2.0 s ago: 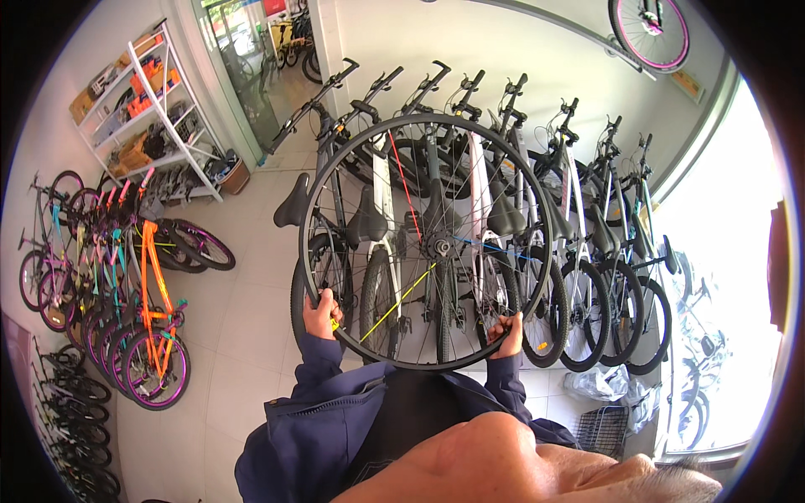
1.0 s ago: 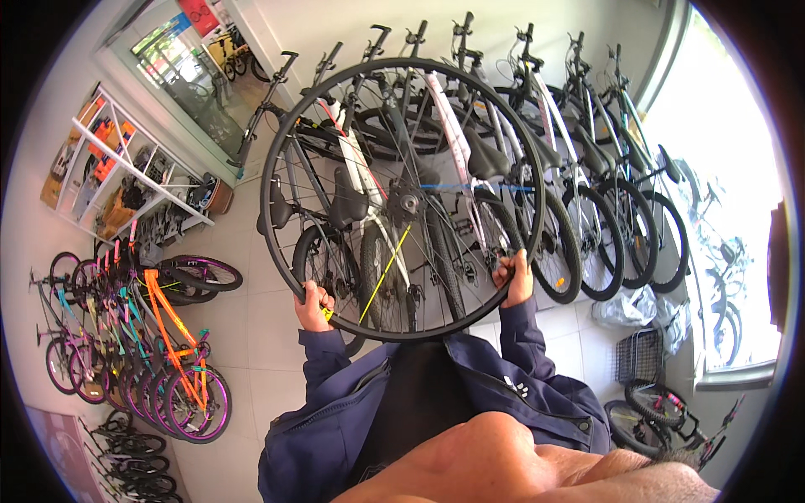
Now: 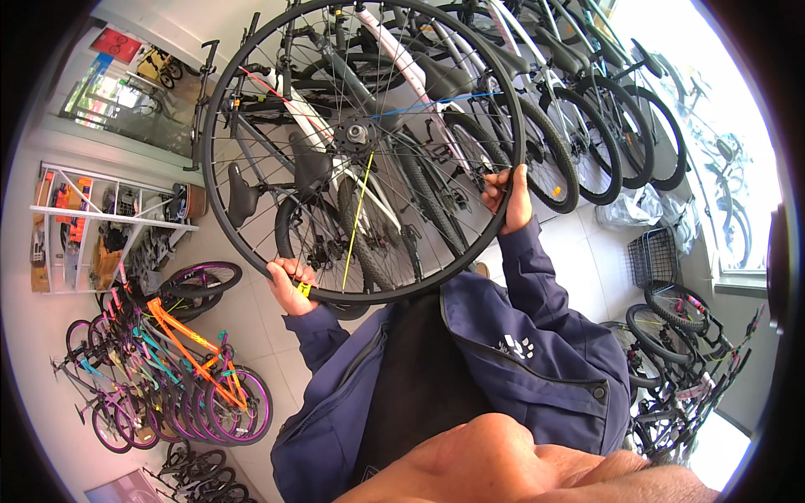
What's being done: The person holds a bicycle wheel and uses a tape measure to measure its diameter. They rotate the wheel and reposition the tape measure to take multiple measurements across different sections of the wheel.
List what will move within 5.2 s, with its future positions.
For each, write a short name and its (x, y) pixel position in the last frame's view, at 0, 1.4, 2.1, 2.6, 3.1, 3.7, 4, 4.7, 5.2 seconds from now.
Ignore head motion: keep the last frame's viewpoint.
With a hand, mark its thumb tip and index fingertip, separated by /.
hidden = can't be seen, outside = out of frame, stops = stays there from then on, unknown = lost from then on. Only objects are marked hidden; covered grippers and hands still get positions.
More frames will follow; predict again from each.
right hand: (525, 168)/(503, 181) (535, 170)/(509, 181) stops

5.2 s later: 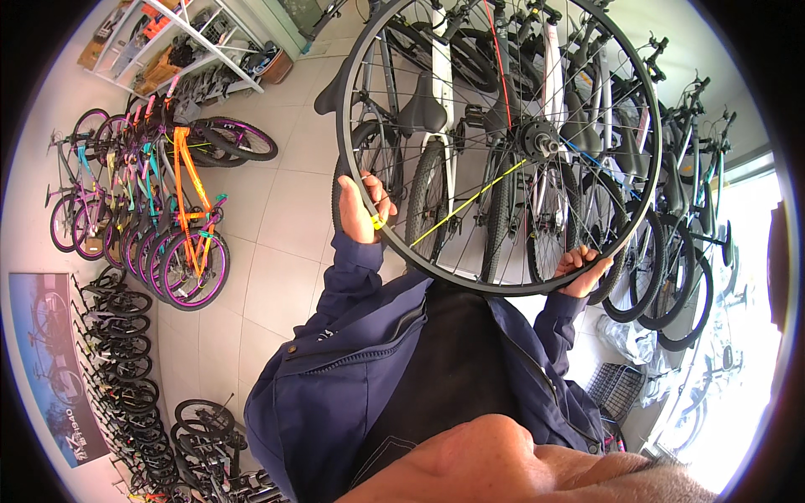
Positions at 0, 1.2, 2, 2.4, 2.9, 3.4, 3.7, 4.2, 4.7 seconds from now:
black bicycle wheel with colored spokes: (519, 141) (528, 142) (524, 137) (515, 132) (505, 130) (501, 132) (498, 132) (483, 119) (441, 118)
left hand: (338, 179)/(372, 183) (342, 189)/(376, 185) (348, 186)/(376, 185) (347, 185)/(375, 187) (346, 186)/(371, 188) (347, 188)/(372, 192) (347, 189)/(372, 194) (360, 181)/(387, 181) (417, 183)/(426, 178)
right hand: (613, 263)/(590, 258) (610, 263)/(589, 261) (614, 267)/(593, 265) (615, 267)/(595, 264) (617, 268)/(597, 262) (617, 269)/(595, 264) (617, 269)/(596, 264) (625, 272)/(607, 261) (487, 248)/(500, 236)

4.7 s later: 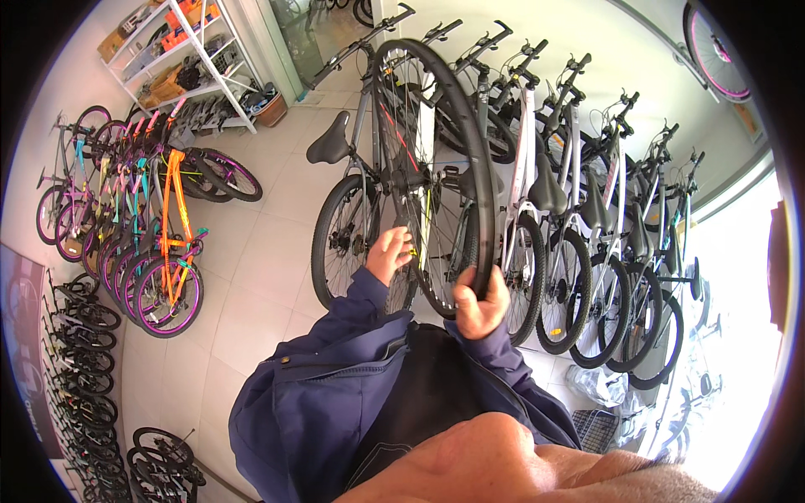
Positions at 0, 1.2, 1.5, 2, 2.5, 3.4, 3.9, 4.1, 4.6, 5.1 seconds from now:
black bicycle wheel with colored spokes: (421, 176) (405, 187) (401, 188) (387, 180) (370, 176) (448, 188) (460, 204) (457, 206) (445, 209) (439, 212)
left hand: (395, 235)/(403, 231) (411, 243)/(416, 243) (408, 241)/(418, 241) (394, 235)/(400, 232) (391, 241)/(393, 236) (280, 216)/(279, 204) (271, 233)/(305, 222) (272, 233)/(306, 224) (271, 238)/(305, 228) (270, 241)/(303, 233)
right hand: (456, 288)/(468, 279) (406, 263)/(414, 247) (401, 265)/(408, 244) (453, 274)/(449, 257) (525, 233)/(508, 225) (578, 275)/(556, 270) (585, 291)/(560, 281) stops

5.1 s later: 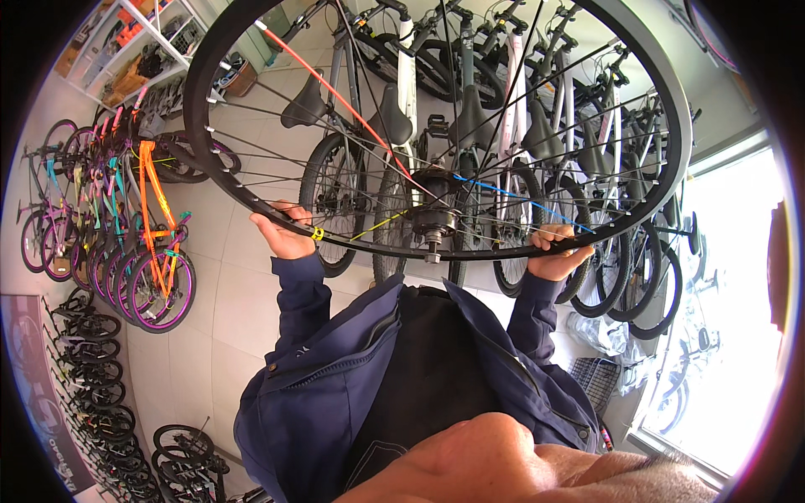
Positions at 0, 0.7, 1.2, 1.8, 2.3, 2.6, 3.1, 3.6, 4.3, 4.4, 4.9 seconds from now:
black bicycle wheel with colored spokes: (434, 170) (433, 169) (427, 164) (369, 164) (347, 189) (349, 226) (324, 286) (239, 321) (196, 314) (188, 299) (194, 257)
left hand: (251, 222)/(285, 208) (254, 218)/(288, 207) (255, 217)/(286, 210) (236, 225)/(258, 224) (227, 254)/(246, 255) (227, 296)/(245, 294) (212, 372)/(227, 367) (177, 395)/(187, 390) (148, 379)/(158, 376) (137, 374)/(149, 368) (119, 339)/(134, 327)
right hand: (598, 253)/(561, 240) (592, 247)/(560, 237) (587, 238)/(554, 232) (538, 218)/(509, 221) (506, 223)/(484, 233) (504, 250)/(484, 259) (482, 285)/(462, 296) (398, 308)/(382, 318) (328, 304)/(317, 315) (321, 285)/(309, 297) (337, 254)/(318, 263)

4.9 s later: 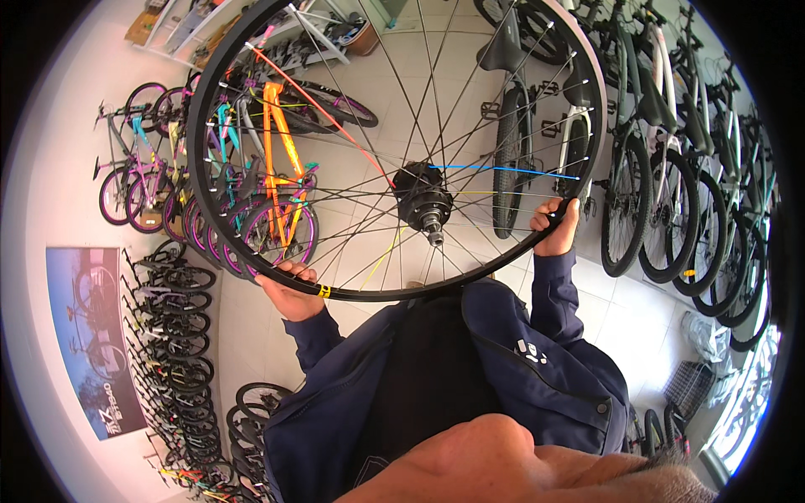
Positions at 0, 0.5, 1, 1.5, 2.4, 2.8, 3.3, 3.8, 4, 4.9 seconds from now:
left hand: (255, 281)/(284, 267) (251, 254)/(280, 238) (258, 267)/(286, 253) (264, 269)/(289, 253) (276, 257)/(297, 243) stops
right hand: (578, 201)/(554, 209) (589, 209)/(567, 206) (593, 212)/(571, 208) (584, 200)/(561, 205) (578, 198)/(558, 208) (576, 197)/(557, 207) (575, 197)/(556, 207) (576, 197)/(557, 207) (575, 197)/(556, 208) (583, 200)/(555, 207)

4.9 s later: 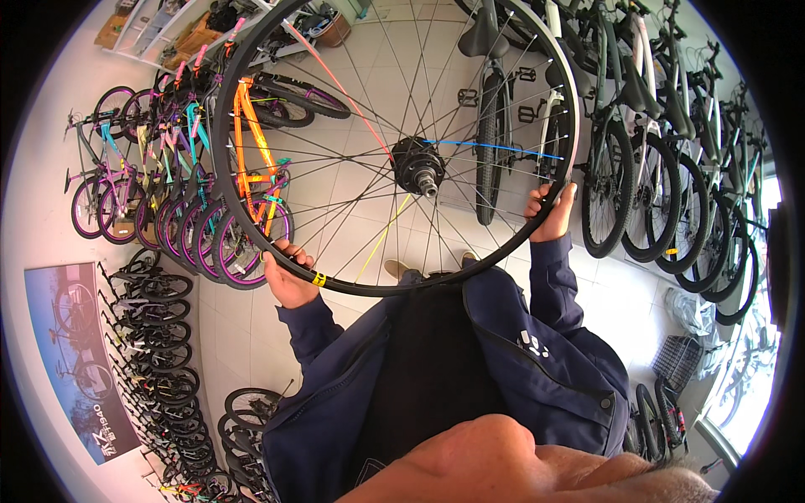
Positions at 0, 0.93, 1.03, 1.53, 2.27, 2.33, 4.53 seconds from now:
black bicycle wheel with colored spokes: (410, 153) (409, 154) (410, 154) (410, 153) (409, 152) (409, 151) (418, 135)
left hand: (263, 257)/(282, 243) (264, 258)/(285, 246) (266, 258)/(285, 246) (271, 258)/(290, 245) (293, 254)/(291, 244) (296, 254)/(291, 243) (307, 181)/(306, 188)
right hand: (574, 186)/(546, 193) (573, 184)/(545, 191) (573, 184)/(545, 191) (571, 177)/(545, 186) (567, 174)/(544, 185) (567, 174)/(544, 185) (426, 137)/(438, 144)

